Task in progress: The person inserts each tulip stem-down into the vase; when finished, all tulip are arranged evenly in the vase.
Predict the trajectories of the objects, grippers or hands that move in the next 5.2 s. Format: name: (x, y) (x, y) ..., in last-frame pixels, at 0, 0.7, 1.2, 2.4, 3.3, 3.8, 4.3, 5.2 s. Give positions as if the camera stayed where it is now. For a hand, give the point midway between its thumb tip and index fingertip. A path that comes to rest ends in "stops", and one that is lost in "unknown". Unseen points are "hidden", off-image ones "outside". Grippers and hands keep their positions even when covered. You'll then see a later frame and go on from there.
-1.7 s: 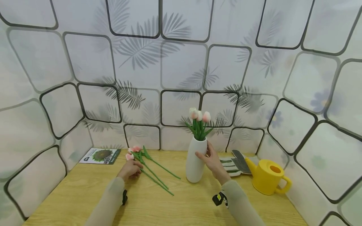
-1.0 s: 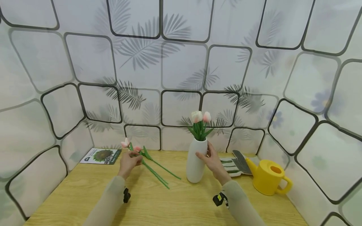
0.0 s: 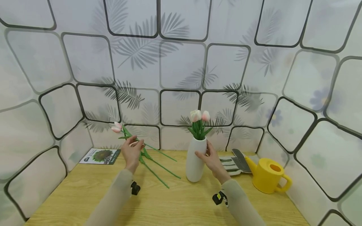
pale pink and white tulip: (136, 139) (139, 131) (145, 124) (159, 113) (178, 114) (191, 119) (200, 119) (208, 129)
left hand: (141, 137) (146, 128) (151, 122) (168, 115) (183, 121) (193, 125) (199, 126) (204, 136)

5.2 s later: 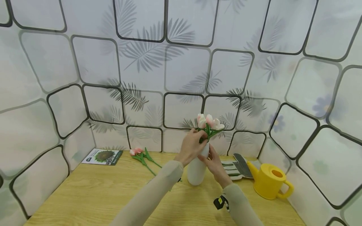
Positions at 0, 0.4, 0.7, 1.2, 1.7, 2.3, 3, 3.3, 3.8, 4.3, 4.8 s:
left hand: (207, 139) (207, 138) (207, 139) (205, 140) (199, 135) (182, 134) (163, 147) (156, 153) (147, 162) stops

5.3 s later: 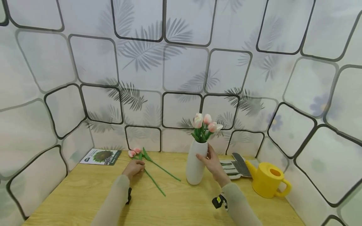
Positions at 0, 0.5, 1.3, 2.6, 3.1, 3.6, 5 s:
pink tulip with green stem: (144, 169) (143, 168) (141, 159) (147, 133) (150, 125) (153, 120) (172, 110)
left hand: (145, 166) (144, 164) (141, 156) (150, 132) (154, 125) (156, 119) (177, 113)

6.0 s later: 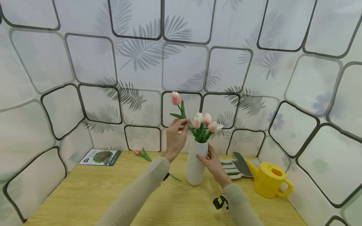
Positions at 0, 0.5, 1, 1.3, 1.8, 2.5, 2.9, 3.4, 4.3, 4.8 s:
pink tulip with green stem: (185, 118) (192, 125) (196, 128) (197, 129) stops
left hand: (189, 122) (195, 129) (197, 134) (197, 137) (196, 138) (194, 135) (193, 137) (180, 144) (157, 155) (150, 161)

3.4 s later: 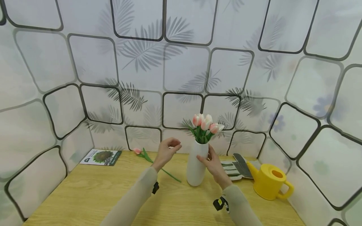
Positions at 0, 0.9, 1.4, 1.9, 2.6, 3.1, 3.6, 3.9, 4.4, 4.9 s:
pink tulip with green stem: (151, 161) (151, 161) (151, 161) (152, 161) (151, 167) (149, 170) (149, 166) (150, 159) (150, 147) (149, 133)
left hand: (181, 144) (157, 156) (151, 161) (152, 161) (149, 166) (149, 165) (149, 158) (150, 152) (150, 143) (150, 130)

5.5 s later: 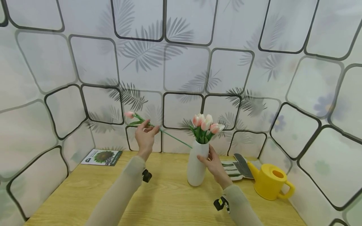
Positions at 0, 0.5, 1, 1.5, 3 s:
pink tulip with green stem: (152, 126) (156, 120) (159, 115) (165, 109) (196, 128)
left hand: (155, 122) (159, 116) (164, 114) (172, 110) (197, 136)

